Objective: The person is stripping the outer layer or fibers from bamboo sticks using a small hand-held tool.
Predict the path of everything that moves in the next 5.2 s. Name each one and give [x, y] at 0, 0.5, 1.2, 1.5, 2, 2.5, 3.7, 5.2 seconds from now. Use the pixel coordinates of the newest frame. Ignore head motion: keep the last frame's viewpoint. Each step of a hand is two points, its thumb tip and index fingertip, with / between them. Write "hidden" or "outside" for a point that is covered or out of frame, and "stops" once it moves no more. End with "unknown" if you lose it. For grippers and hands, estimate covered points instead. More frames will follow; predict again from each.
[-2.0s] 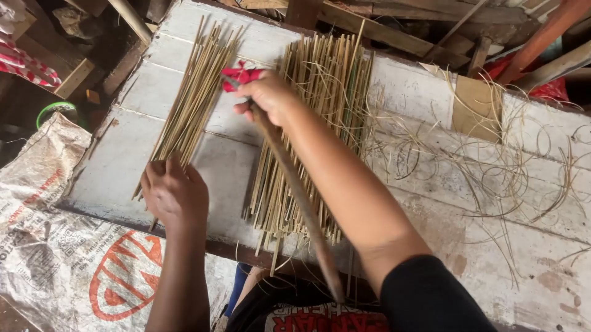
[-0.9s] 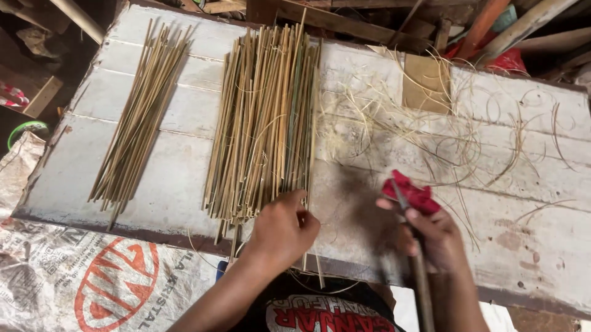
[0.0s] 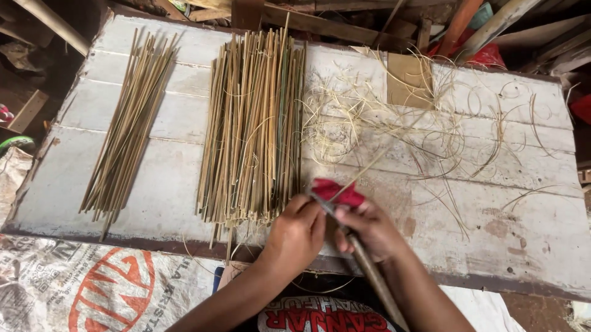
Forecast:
long-handled knife: [363, 258] [438, 227] [451, 227] [360, 262] [448, 213] [489, 189] [431, 220] [515, 244]
red cloth: [337, 193] [414, 149] [438, 147] [324, 203] [441, 120] [504, 94] [418, 144] hidden
thin bamboo stick: [344, 189] [371, 185] [375, 193] [351, 181] [347, 183] [356, 186] [355, 193] [453, 150]
left hand: [324, 209]/[327, 206] [303, 231]/[308, 227] [303, 241]/[313, 235] [301, 227]/[316, 222] [298, 244]/[310, 222] [290, 254]/[304, 237] [301, 250]/[302, 234] [349, 172]/[348, 155]
right hand: [332, 214]/[318, 189] [417, 162]/[405, 153] [442, 157]/[418, 141] [330, 221]/[315, 195] [433, 147]/[434, 106] [509, 113]/[479, 99] [418, 159]/[421, 167] [574, 180]/[562, 149]

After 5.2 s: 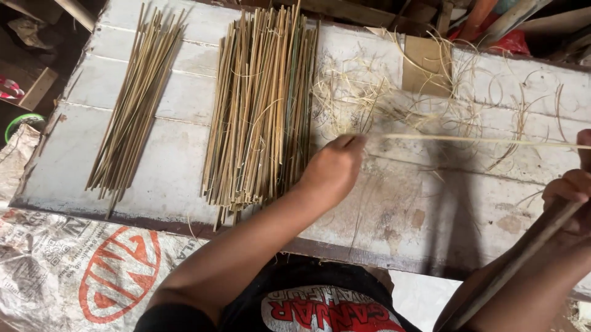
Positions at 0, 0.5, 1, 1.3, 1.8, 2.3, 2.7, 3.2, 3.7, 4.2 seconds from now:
long-handled knife: [536, 242] [538, 236] [540, 230] [542, 227] [389, 249] [426, 228] [463, 221] [390, 236] [370, 247] [404, 225]
red cloth: hidden hidden hidden [590, 146] [359, 181] [416, 134] [447, 129] [360, 167] [335, 178] [385, 150]
thin bamboo stick: [476, 140] [466, 165] [458, 188] [453, 201] [391, 161] [364, 160] [374, 177] [364, 166] [359, 166] [351, 175]
clump of bamboo shavings: [356, 100] [387, 114] [401, 25] stops
left hand: [361, 160]/[361, 142] [375, 130]/[376, 112] [435, 61]/[419, 61] [435, 228]/[423, 214] [328, 211]/[336, 207] [301, 219]/[305, 218] [304, 230]/[308, 228] [308, 210]/[313, 205] [312, 201]/[313, 198] [310, 209]/[311, 195]

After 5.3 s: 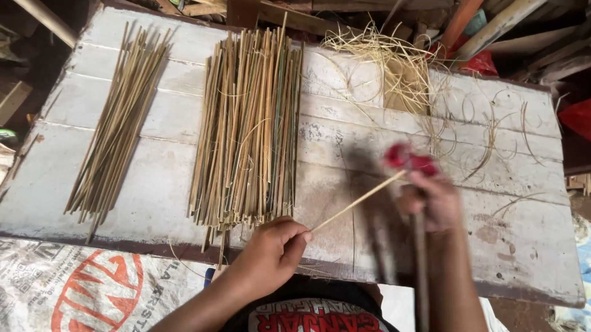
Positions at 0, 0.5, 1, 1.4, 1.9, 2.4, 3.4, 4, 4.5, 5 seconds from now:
long-handled knife: [419, 235] [424, 244] [422, 234] [395, 240] [440, 215] [432, 210] [429, 206] [368, 250] [365, 249] [355, 261]
red cloth: [409, 160] [422, 173] [423, 166] [383, 166] [444, 134] [423, 123] [419, 119] [338, 187] [337, 185] [324, 201]
thin bamboo stick: [351, 205] [303, 164] [319, 192] [322, 207] [322, 210] [326, 208] [324, 202] [327, 209] [326, 202] [323, 207]
left hand: [305, 238]/[307, 246] [290, 143]/[304, 141] [249, 212]/[263, 207] [311, 218]/[314, 213] [300, 234]/[305, 230] [306, 237]/[311, 239] [305, 237]/[313, 225] [309, 238]/[321, 225] [309, 225]/[314, 223] [310, 220]/[313, 222]
right hand: [401, 184]/[390, 154] [431, 189]/[412, 172] [420, 183]/[413, 178] [377, 189]/[366, 171] [429, 158]/[420, 143] [413, 155]/[401, 138] [407, 156]/[396, 131] [350, 204]/[337, 176] [351, 202]/[336, 196] [335, 219]/[315, 196]

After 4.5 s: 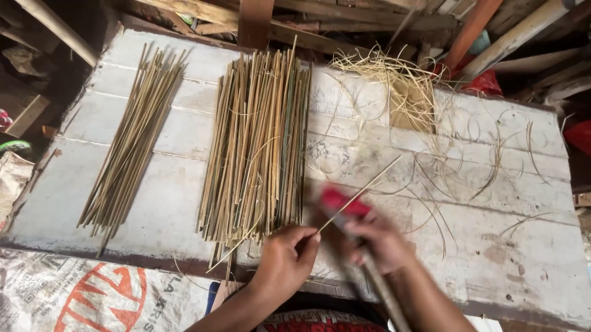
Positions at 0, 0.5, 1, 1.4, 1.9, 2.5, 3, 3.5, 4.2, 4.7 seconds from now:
long-handled knife: [371, 267] [361, 279] [359, 278] [433, 250] [430, 239] [382, 257] [366, 265] [356, 273] [333, 177] [278, 180]
red cloth: [344, 202] [331, 218] [329, 218] [421, 164] [419, 151] [356, 180] [337, 198] [326, 210] [282, 76] [207, 97]
thin bamboo stick: [332, 219] [330, 224] [329, 224] [316, 231] [313, 227] [305, 227] [300, 235] [299, 235] [175, 207] [133, 139]
left hand: [315, 242]/[320, 240] [316, 237]/[319, 239] [312, 235]/[315, 240] [299, 243]/[303, 244] [296, 241]/[299, 244] [288, 237]/[292, 244] [291, 237]/[294, 230] [295, 240]/[297, 238] [184, 206]/[186, 200] [146, 164]/[138, 160]
right hand: [357, 219]/[342, 212] [341, 236]/[321, 213] [336, 233]/[325, 216] [411, 189]/[402, 161] [410, 180]/[398, 148] [355, 205]/[344, 176] [343, 213]/[339, 213] [334, 226]/[329, 221] [277, 88]/[283, 88] [208, 110]/[206, 105]

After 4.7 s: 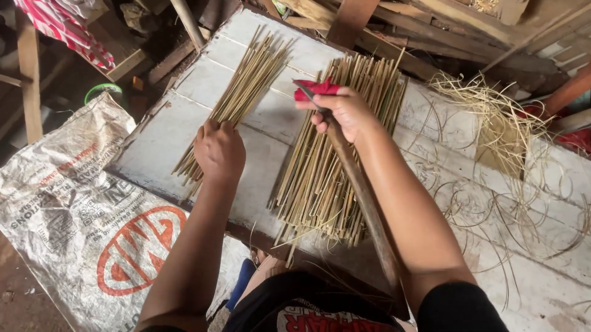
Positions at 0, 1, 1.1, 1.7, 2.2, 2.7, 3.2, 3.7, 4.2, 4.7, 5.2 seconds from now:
long-handled knife: [358, 184] [506, 278] [511, 282] [568, 299] [574, 250] [579, 252] outside [530, 307] [501, 316] [484, 309] [431, 314]
red cloth: [316, 89] [510, 200] [517, 204] outside outside outside outside [555, 237] [519, 252] [497, 236] [412, 241]
thin bamboo stick: hidden hidden hidden hidden hidden hidden hidden [411, 103] [404, 120] [408, 236] [442, 234]
green bamboo stick: hidden hidden hidden hidden hidden hidden hidden [404, 97] [397, 138] [350, 123] [350, 123]
left hand: [234, 136]/[230, 131] [352, 292]/[333, 261] [349, 288]/[344, 286] [469, 169]/[477, 129] [369, 170]/[369, 156] [459, 197]/[454, 194] [463, 100]/[474, 77] [400, 124]/[397, 111] [384, 168]/[398, 163] [376, 252]/[387, 247] [382, 259]/[389, 255]
right hand: [315, 102]/[310, 97] [504, 218]/[498, 199] [514, 221]/[505, 201] outside outside outside outside [549, 255]/[539, 248] [515, 274]/[507, 264] [498, 257]/[483, 234] [414, 259]/[404, 244]

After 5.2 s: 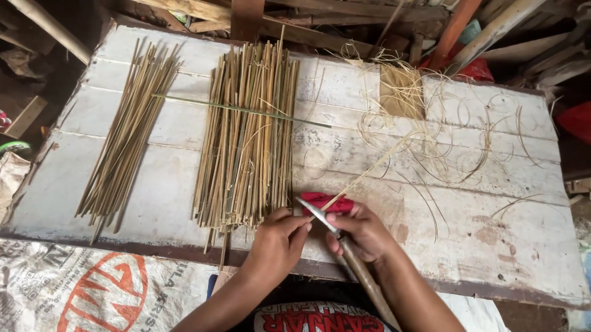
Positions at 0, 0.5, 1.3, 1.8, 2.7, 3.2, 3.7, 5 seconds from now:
long-handled knife: [356, 263] [431, 218] [357, 265] [396, 252] [447, 233] [414, 248] [390, 256] [423, 228]
red cloth: [326, 203] [426, 146] [327, 210] [379, 176] [430, 157] [383, 180] [358, 194] [393, 155]
thin bamboo stick: [349, 187] [346, 197] [351, 195] [351, 192] [367, 203] [363, 197] [356, 199] [352, 193]
left hand: [303, 228]/[309, 222] [287, 235]/[293, 230] [311, 229]/[316, 229] [311, 239]/[317, 236] [311, 252]/[319, 251] [310, 251]/[323, 234] [309, 249]/[321, 238] [299, 240]/[306, 240]
right hand: [329, 219]/[321, 208] [423, 157]/[423, 160] [331, 224]/[320, 213] [388, 203]/[379, 197] [429, 168]/[419, 150] [385, 192]/[376, 182] [364, 210]/[354, 194] [394, 163]/[382, 157]

